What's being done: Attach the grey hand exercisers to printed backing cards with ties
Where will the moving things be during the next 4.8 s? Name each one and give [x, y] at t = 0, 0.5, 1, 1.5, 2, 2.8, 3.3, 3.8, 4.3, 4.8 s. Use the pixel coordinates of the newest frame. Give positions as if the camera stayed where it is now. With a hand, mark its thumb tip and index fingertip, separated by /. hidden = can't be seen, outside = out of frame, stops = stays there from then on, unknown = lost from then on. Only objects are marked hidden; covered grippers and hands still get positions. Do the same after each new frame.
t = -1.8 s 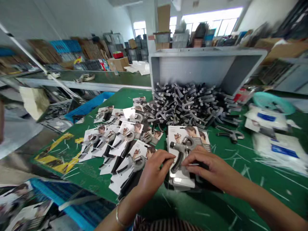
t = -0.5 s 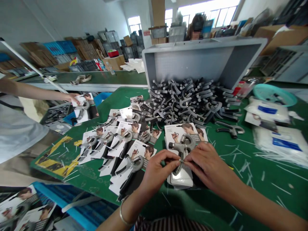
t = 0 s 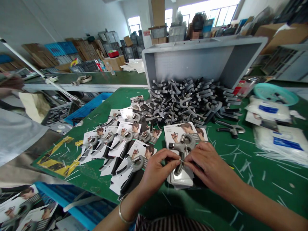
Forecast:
grey hand exerciser on printed card: [183, 151] [183, 151] [183, 150] [182, 147] [189, 147] [177, 158] [178, 153] [176, 153] [137, 121] [141, 121]
yellow and black cutting pliers: [230, 167] [230, 167] [230, 167] [230, 167] [230, 167] [231, 160] [205, 155] [200, 154] [184, 159] [180, 156]
left hand: [179, 162]/[180, 160] [180, 162]/[181, 162] [179, 161]/[177, 165] [180, 170]/[177, 154] [174, 158]/[169, 145] [167, 158]/[168, 149] [175, 152]/[175, 141] [171, 151]/[171, 143] [150, 138]/[134, 132] [152, 141]/[137, 134]
right hand: [187, 163]/[188, 167] [187, 164]/[189, 168] [183, 162]/[183, 162] [182, 163]/[183, 167] [190, 168]/[188, 173] [232, 153]/[222, 158] [221, 148]/[192, 139] [210, 158]/[198, 152] [182, 169]/[179, 147] [177, 163]/[173, 150]

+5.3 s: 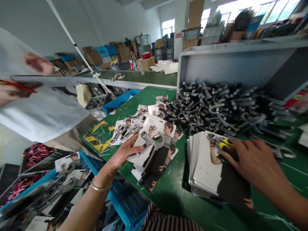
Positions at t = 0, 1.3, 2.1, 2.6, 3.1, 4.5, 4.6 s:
grey hand exerciser on printed card: [154, 148] [145, 145] [59, 217] outside hidden hidden hidden
grey hand exerciser on printed card: [149, 168] [145, 155] outside outside hidden hidden hidden
yellow and black cutting pliers: [226, 147] [279, 196] stops
left hand: [145, 146]/[146, 135] [129, 172]/[122, 147] unknown
right hand: [224, 151]/[228, 141] [153, 163]/[154, 146] outside unknown

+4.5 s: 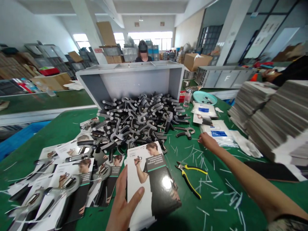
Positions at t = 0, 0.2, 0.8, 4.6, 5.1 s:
printed backing card: [151, 181] [152, 180] [154, 184] [131, 193] [129, 195]
white cable tie: hidden hidden [178, 166] [113, 191] [112, 194]
left hand: [139, 185]/[130, 166] [139, 184]/[130, 166] [152, 167]/[161, 154] [113, 211]/[120, 209] unknown

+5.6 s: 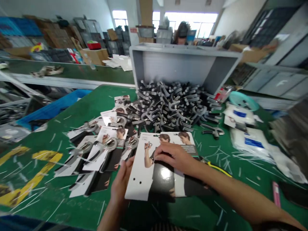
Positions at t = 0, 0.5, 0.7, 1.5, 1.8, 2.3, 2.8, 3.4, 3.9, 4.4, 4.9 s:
printed backing card: [153, 166] [172, 156] [183, 156] [176, 163] [173, 169] [165, 170] [167, 172] stops
white cable tie: [153, 156] [173, 153] [185, 155] [179, 159] hidden hidden hidden hidden hidden hidden hidden
white cable tie: hidden hidden [224, 155] [218, 127] [174, 126] [165, 140] [153, 148] [150, 159] [149, 159] [149, 158] [150, 163]
right hand: [156, 158]/[156, 160] [230, 152]/[229, 154] [224, 155]/[221, 153] [218, 127]/[214, 130] [171, 128]/[170, 130] [161, 142]/[158, 142] [158, 146]/[154, 145] [153, 159]/[148, 154] [153, 158]/[149, 158] [152, 164]/[149, 154] [152, 160]/[152, 160]

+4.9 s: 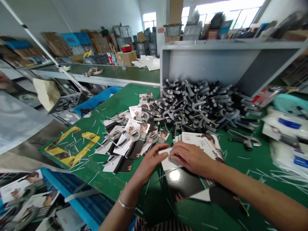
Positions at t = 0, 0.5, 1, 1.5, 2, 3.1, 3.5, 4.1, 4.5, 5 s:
printed backing card: [192, 171] [197, 156] [208, 167] stops
grey and black hand exerciser: hidden [213, 125] [216, 113] [205, 151] [205, 162] [205, 161] [205, 160] [210, 159] [207, 160] [201, 160]
white cable tie: hidden [198, 155] [210, 167] [208, 163] [206, 159] [204, 156] [204, 155] hidden hidden hidden
white cable tie: [170, 158] [182, 167] [192, 176] stops
left hand: [167, 154]/[168, 146] [184, 169]/[176, 152] [172, 157]/[170, 144] [193, 151]/[196, 141] [201, 147]/[205, 144] [207, 153]/[208, 154] [206, 152]/[207, 153] [213, 166]/[209, 171] [214, 187]/[207, 178] [189, 182]/[189, 176]
right hand: [173, 156]/[172, 157] [214, 125]/[207, 121] [215, 110]/[214, 108] [218, 158]/[216, 151] [212, 166]/[210, 168] [207, 160]/[208, 166] [207, 161]/[206, 165] [209, 154]/[204, 147] [212, 158]/[207, 153] [204, 183]/[205, 185]

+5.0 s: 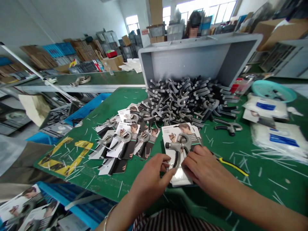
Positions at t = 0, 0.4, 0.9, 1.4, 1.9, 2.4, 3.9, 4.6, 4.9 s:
yellow and black cutting pliers: [228, 165] [228, 165] [228, 165] [228, 165] [228, 165] [228, 165] [238, 158] [194, 157] [198, 146]
printed backing card: [183, 154] [183, 154] [183, 154] [183, 154] [183, 154] [183, 154] [165, 153] [177, 151] [174, 150]
grey and black hand exerciser: [182, 149] [184, 148] [188, 147] [188, 147] [188, 146] [188, 146] [164, 148] [174, 144] [173, 145]
white cable tie: [175, 166] [183, 161] [187, 161] [187, 161] [187, 161] [186, 165] hidden hidden hidden
left hand: [172, 169]/[171, 164] [178, 164]/[181, 159] [185, 163]/[187, 164] [185, 164]/[186, 164] [187, 163]/[188, 164] [185, 162]/[185, 168] [161, 151]/[157, 141] [167, 146]/[164, 136] [167, 145]/[165, 136]
right hand: [185, 167]/[186, 169] [191, 165]/[192, 166] [194, 161]/[191, 163] [193, 163]/[190, 163] [193, 163]/[190, 162] [190, 165]/[190, 164] [248, 154]/[231, 157] [202, 167]/[188, 153] [206, 145]/[197, 139]

